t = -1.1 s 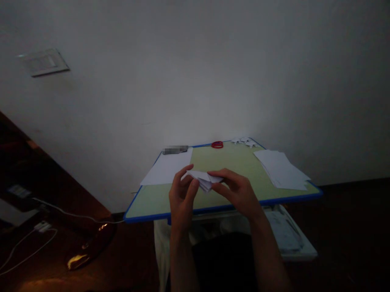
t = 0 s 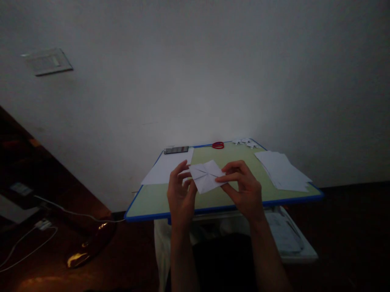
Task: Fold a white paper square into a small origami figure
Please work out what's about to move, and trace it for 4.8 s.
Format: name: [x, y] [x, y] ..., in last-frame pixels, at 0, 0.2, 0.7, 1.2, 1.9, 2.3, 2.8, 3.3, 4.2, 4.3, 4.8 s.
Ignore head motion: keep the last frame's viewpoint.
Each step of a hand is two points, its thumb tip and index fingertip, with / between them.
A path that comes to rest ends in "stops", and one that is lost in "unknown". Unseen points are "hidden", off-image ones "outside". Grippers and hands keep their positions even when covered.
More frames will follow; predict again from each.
folded white origami paper: [206, 175] [205, 177] [202, 177] [200, 178] [203, 186] [204, 186] [206, 184] stops
left hand: [197, 178]/[186, 162] [188, 175]/[195, 167] [202, 180]/[188, 164] [202, 181]/[190, 167] [211, 189]/[200, 183] [212, 189]/[205, 183] [215, 188]/[207, 182] stops
right hand: [220, 181]/[217, 182] [219, 181]/[216, 182] [219, 188]/[209, 178] [218, 185]/[209, 183] [220, 187]/[213, 183] [218, 185]/[216, 186] [217, 182]/[217, 182] stops

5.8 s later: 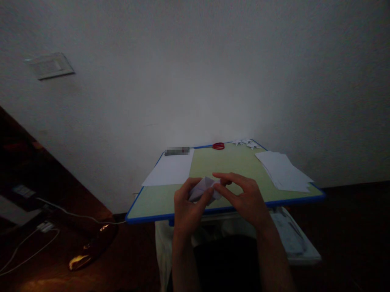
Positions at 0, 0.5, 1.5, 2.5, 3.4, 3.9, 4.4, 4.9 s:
folded white origami paper: [204, 187] [206, 186] [203, 181] [203, 179] [201, 180] [200, 179] [202, 179] [206, 184]
left hand: [213, 189]/[208, 186] [212, 186]/[206, 183] [209, 181]/[205, 178] [208, 180]/[203, 177] [208, 180]/[203, 176] [207, 180]/[203, 177] [207, 181]/[203, 176] [210, 180]/[206, 175]
right hand: [216, 185]/[213, 176] [220, 179]/[217, 165] [212, 179]/[209, 177] [213, 176]/[210, 178] [211, 177]/[206, 174] [209, 180]/[207, 179] [212, 178]/[210, 176] [214, 177]/[207, 171]

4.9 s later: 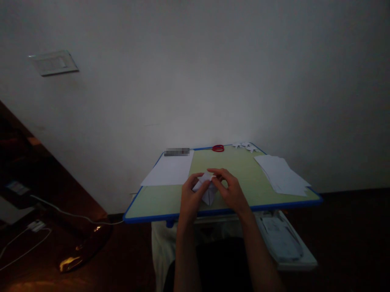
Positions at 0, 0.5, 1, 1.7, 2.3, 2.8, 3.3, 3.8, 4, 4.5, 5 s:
left hand: [210, 181]/[206, 176] [212, 183]/[200, 169] [212, 183]/[201, 170] [207, 179]/[199, 169] [209, 180]/[205, 174] stops
right hand: [214, 178]/[207, 171] [213, 177]/[215, 178] [211, 178]/[210, 177] [212, 177]/[209, 174] stops

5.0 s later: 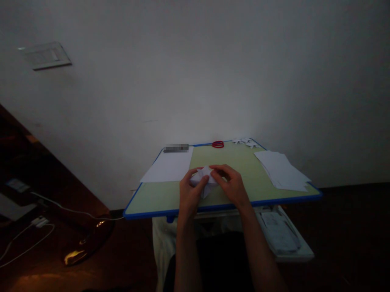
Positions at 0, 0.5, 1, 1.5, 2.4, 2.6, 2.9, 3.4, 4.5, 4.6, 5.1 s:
left hand: [209, 176]/[203, 170] [210, 177]/[203, 169] [207, 175]/[202, 170] [210, 177]/[204, 170] [212, 178]/[206, 172] [212, 178]/[205, 172] [212, 177]/[203, 169] [209, 176]/[197, 165] [209, 178]/[196, 169] stops
right hand: [212, 173]/[209, 169] [210, 175]/[209, 176] [212, 173]/[211, 175] [212, 173]/[213, 176] [211, 174]/[210, 178] [212, 172]/[211, 178] [210, 175]/[210, 175] [213, 172]/[214, 171] [211, 179]/[216, 184] [213, 179]/[216, 184] [211, 175]/[210, 175]

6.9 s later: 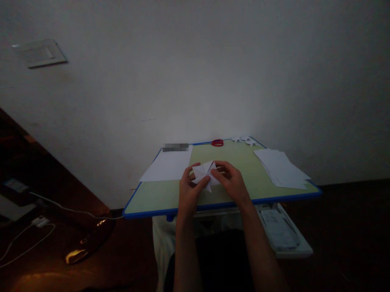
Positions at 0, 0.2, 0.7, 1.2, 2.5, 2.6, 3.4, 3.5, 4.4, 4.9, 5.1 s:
right hand: [212, 171]/[212, 165] [212, 172]/[214, 169] [212, 172]/[212, 171] [211, 173]/[210, 173] [213, 173]/[210, 167] [213, 173]/[211, 169] [214, 171]/[210, 171] [214, 172]/[210, 171] [214, 172]/[210, 170] [210, 174]/[207, 171] [208, 175]/[208, 174]

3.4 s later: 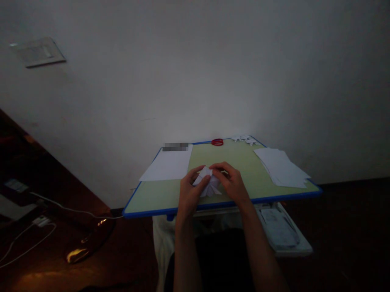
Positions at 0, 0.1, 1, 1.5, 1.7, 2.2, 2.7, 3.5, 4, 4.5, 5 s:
folded white origami paper: [207, 180] [207, 180] [206, 179] [205, 180] [204, 180] [205, 180] [206, 175] [202, 174] [204, 174] [204, 179] [204, 180]
left hand: [211, 176]/[205, 167] [211, 177]/[205, 167] [209, 175]/[204, 167] [209, 176]/[203, 167] [210, 176]/[201, 166] [210, 178]/[198, 168] [206, 173]/[196, 164] [206, 174]/[195, 166] [206, 173]/[199, 167] stops

